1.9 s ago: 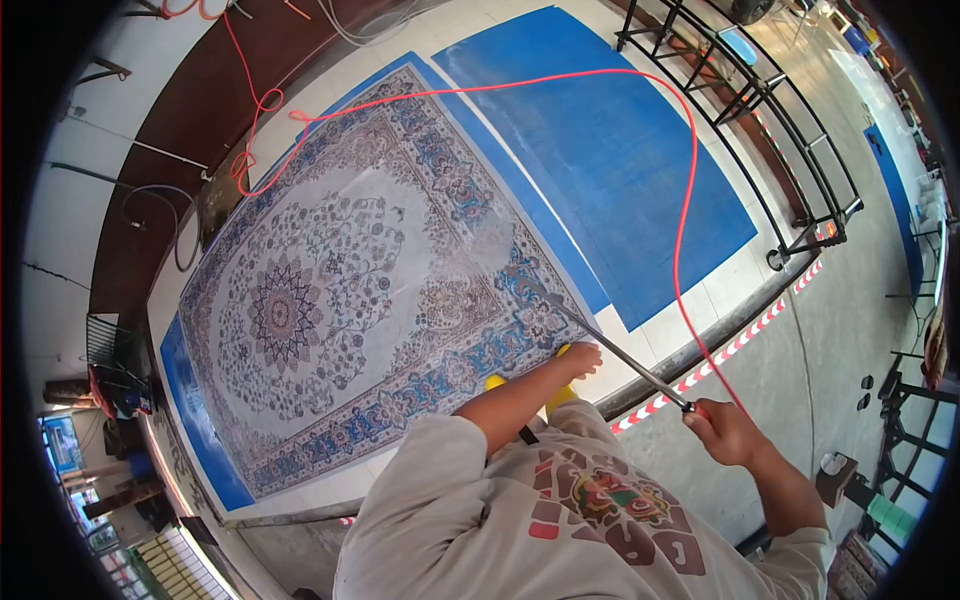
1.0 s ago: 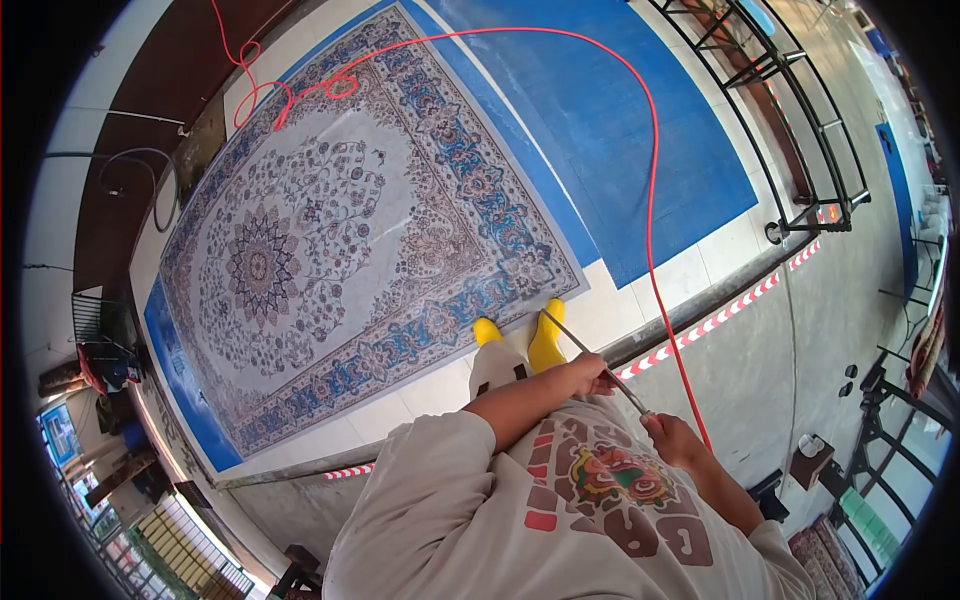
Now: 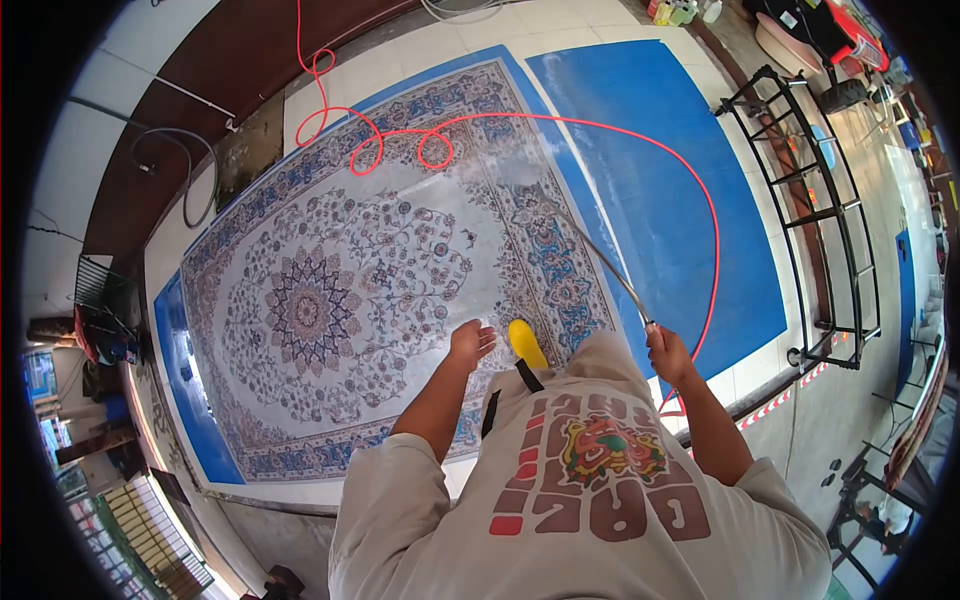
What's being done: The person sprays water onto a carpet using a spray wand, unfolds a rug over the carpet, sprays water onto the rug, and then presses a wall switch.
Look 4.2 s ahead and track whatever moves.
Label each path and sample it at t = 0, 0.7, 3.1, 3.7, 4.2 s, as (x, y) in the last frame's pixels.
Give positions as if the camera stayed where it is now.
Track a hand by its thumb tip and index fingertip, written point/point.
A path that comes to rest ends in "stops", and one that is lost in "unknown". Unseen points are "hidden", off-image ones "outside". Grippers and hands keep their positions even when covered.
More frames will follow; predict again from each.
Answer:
metal spray wand: (617, 276) (550, 133) (447, 103) (451, 84) (429, 112)
long red hose: (570, 122) (521, 53) outside outside (353, 1)
left hand: (477, 322)/(481, 321) (412, 204)/(412, 211) outside (321, 259)/(318, 273) (401, 312)/(400, 317)
right hand: (650, 327)/(650, 349) (574, 156)/(582, 176) (431, 106)/(437, 125) (497, 102)/(506, 119) (495, 125)/(512, 145)

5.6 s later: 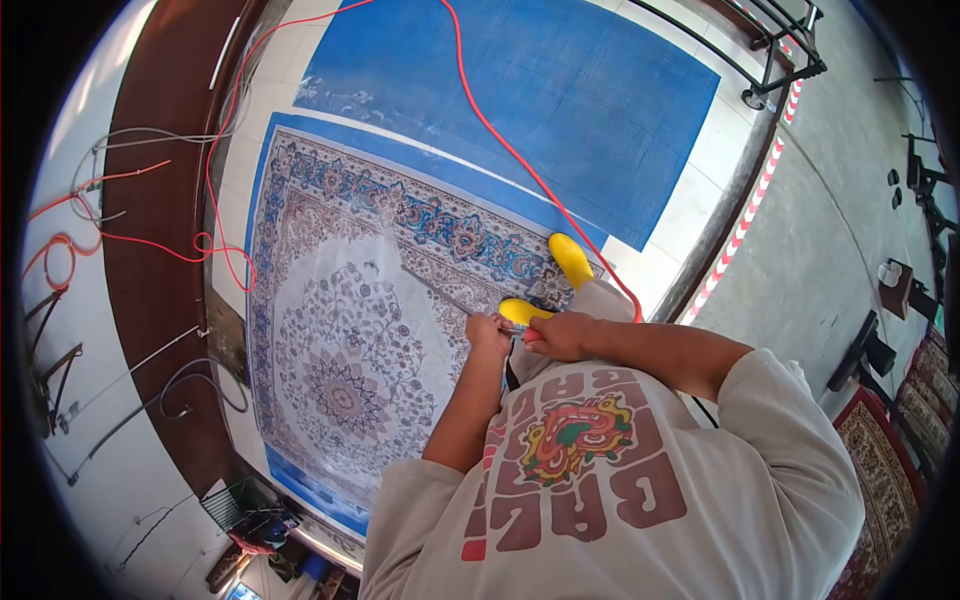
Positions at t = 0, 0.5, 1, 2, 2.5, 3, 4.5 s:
metal spray wand: (470, 312) (550, 306) (550, 286) (503, 177) (418, 122) (504, 85) (499, 5)
long red hose: (454, 30) (431, 17) (444, 3) (313, 14) (247, 41) outside outside
left hand: (484, 313)/(486, 314) (554, 297)/(559, 298) (522, 286)/(525, 283) (560, 288)/(565, 287) (513, 235)/(517, 234) (464, 137)/(458, 147) (473, 52)/(482, 58)
right hand: (530, 349)/(538, 334) (585, 338)/(602, 327) (595, 319)/(610, 310) (588, 220)/(613, 219) (511, 156)/(544, 159) (598, 111)/(628, 126) outside/(596, 9)

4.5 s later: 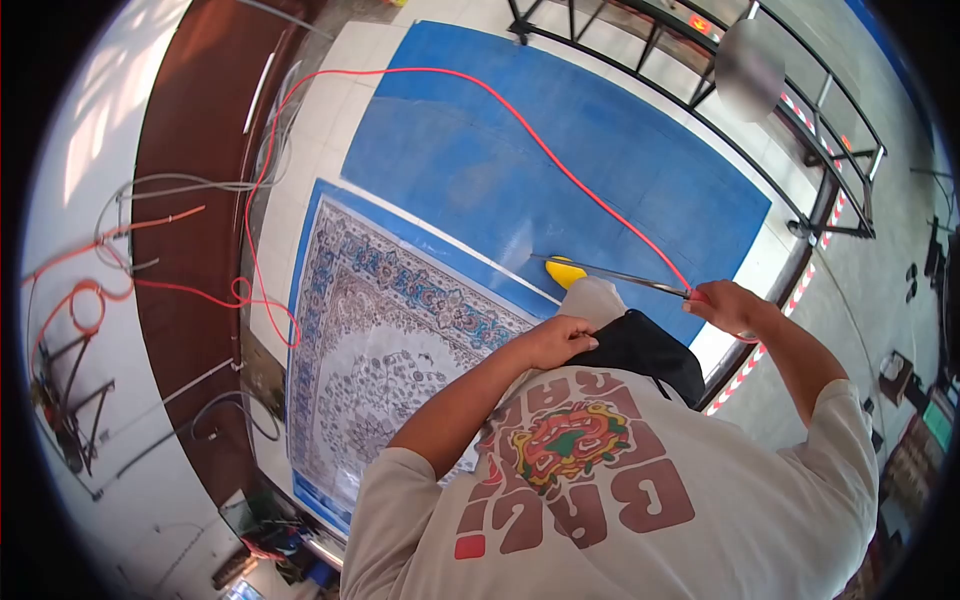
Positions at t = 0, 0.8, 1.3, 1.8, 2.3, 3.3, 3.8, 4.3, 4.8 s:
metal spray wand: (618, 276) (500, 371) (692, 440) (664, 460) (660, 503) (620, 529) (597, 528) (616, 532) (593, 528)
long red hose: (427, 69) (265, 319) (407, 290) (571, 351) (565, 441) (537, 496) (526, 507) (526, 510) (507, 508)
left hand: (589, 343)/(593, 340) (647, 452)/(648, 442) (731, 491)/(731, 485) (747, 501)/(744, 497) (650, 508)/(650, 503) (629, 518)/(637, 519) (611, 521)/(615, 517) (622, 517)/(631, 518) (606, 525)/(603, 514)
right hand: (686, 307)/(704, 310) (586, 408)/(606, 394) (747, 472)/(760, 463) (722, 476)/(730, 464) (698, 516)/(713, 503) (653, 562)/(664, 553) (643, 561)/(652, 552) (644, 564)/(657, 555) (625, 551)/(638, 546)

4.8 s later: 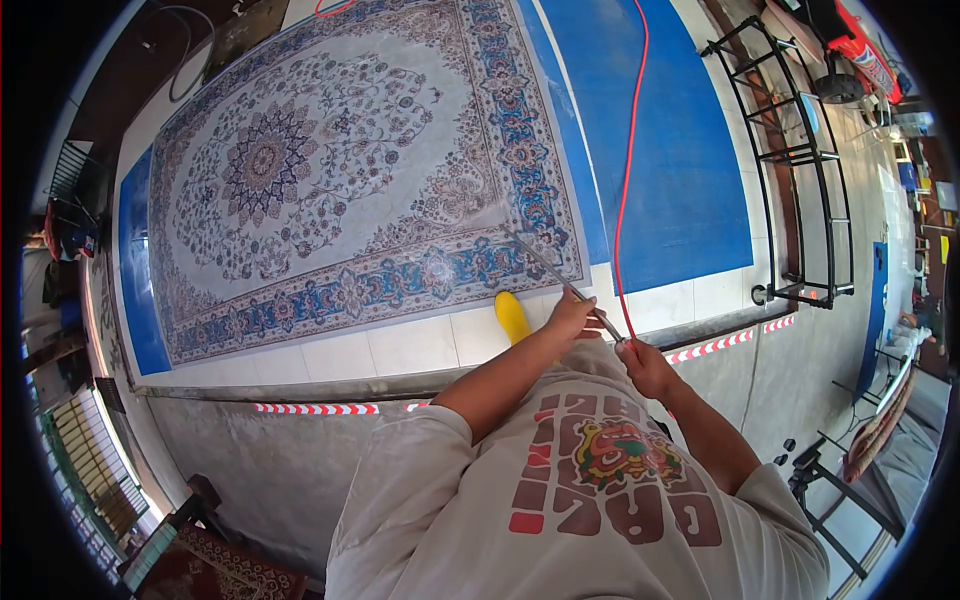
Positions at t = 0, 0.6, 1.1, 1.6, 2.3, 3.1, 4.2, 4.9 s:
metal spray wand: (571, 291) (578, 188) (571, 53) (585, 81) outside outside (418, 71) (358, 171)
long red hose: (642, 67) (650, 12) outside outside outside outside outside outside
left hand: (594, 298)/(584, 291) (502, 234)/(499, 233) (438, 157)/(430, 161) (496, 99)/(497, 101) (429, 42)/(427, 48) (492, 31)/(496, 38) (445, 95)/(425, 86) (384, 186)/(378, 181)
right hand: (620, 347)/(628, 360) (607, 222)/(613, 241) (593, 73)/(596, 95) (627, 107)/(634, 133) outside (551, 13)/(561, 31) (447, 129)/(464, 148) (371, 227)/(399, 248)

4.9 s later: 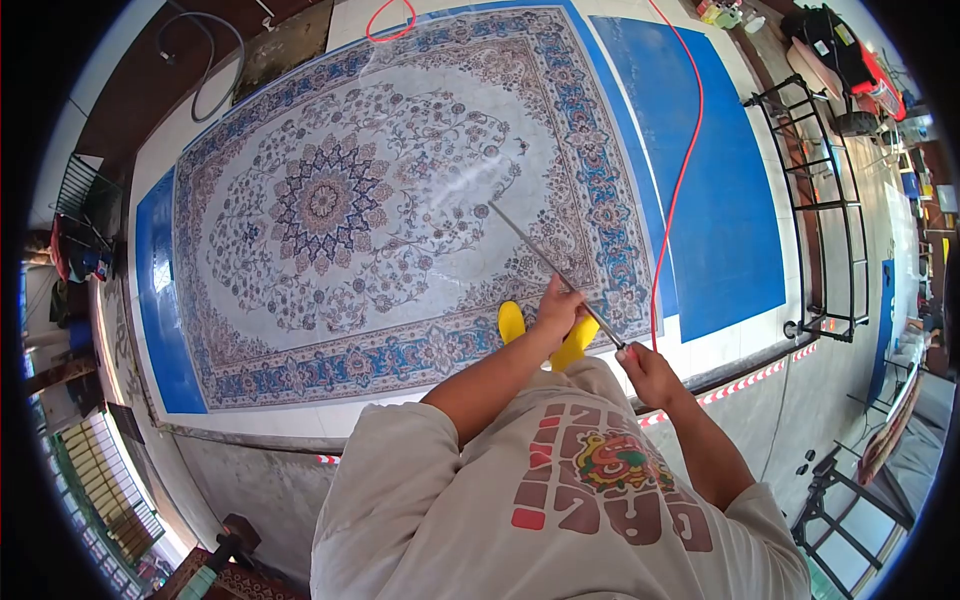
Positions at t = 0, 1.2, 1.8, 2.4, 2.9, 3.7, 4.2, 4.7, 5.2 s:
metal spray wand: (561, 277) (559, 463) (421, 428) (412, 410) (363, 243) (399, 232) (367, 116) (374, 52) outside
long red hose: (693, 60) (702, 255) (527, 243) (485, 135) (524, 11) outside outside outside outside
left hand: (587, 294)/(557, 278) (570, 458)/(567, 449) (417, 455)/(418, 438) (374, 490)/(368, 483) (312, 389)/(315, 384) (302, 271)/(307, 268) (281, 181)/(286, 181) (279, 142)/(282, 146) (313, 65)/(317, 69)
right hand: (620, 354)/(631, 366) (600, 513)/(613, 509) (474, 480)/(493, 476) (456, 454)/(481, 462) (399, 290)/(417, 313) (424, 285)/(441, 311) (376, 148)/(385, 172) (385, 71)/(392, 91) (400, 9)/(408, 24)

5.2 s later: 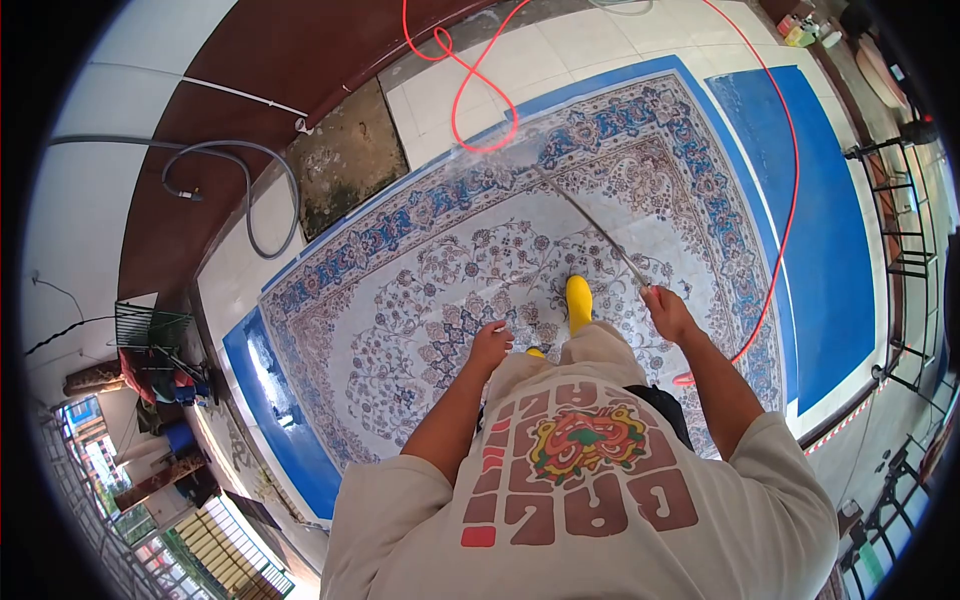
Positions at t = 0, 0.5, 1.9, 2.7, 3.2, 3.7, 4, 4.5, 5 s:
metal spray wand: (606, 237) (568, 289) (427, 313) (571, 488) (549, 522) (572, 533) (604, 546) (663, 532) (716, 541)
long red hose: (742, 36) outside (469, 41) (780, 326) (684, 502) (676, 535) (726, 518) (789, 483) (818, 443)
left hand: (508, 333)/(504, 323) (558, 312)/(562, 315) (453, 316)/(458, 312) (574, 471)/(582, 477) (556, 510)/(560, 506) (587, 533)/(586, 517) (615, 540)/(619, 530) (666, 534)/(662, 516) (653, 520)/(652, 508)
right hand: (645, 291)/(652, 306) (625, 344)/(637, 363) (488, 379)/(509, 389) (601, 534)/(615, 528) (574, 569)/(589, 561) (595, 589)/(601, 584) (614, 599)/(621, 595) (670, 581)/(674, 574) (715, 567)/(716, 564)

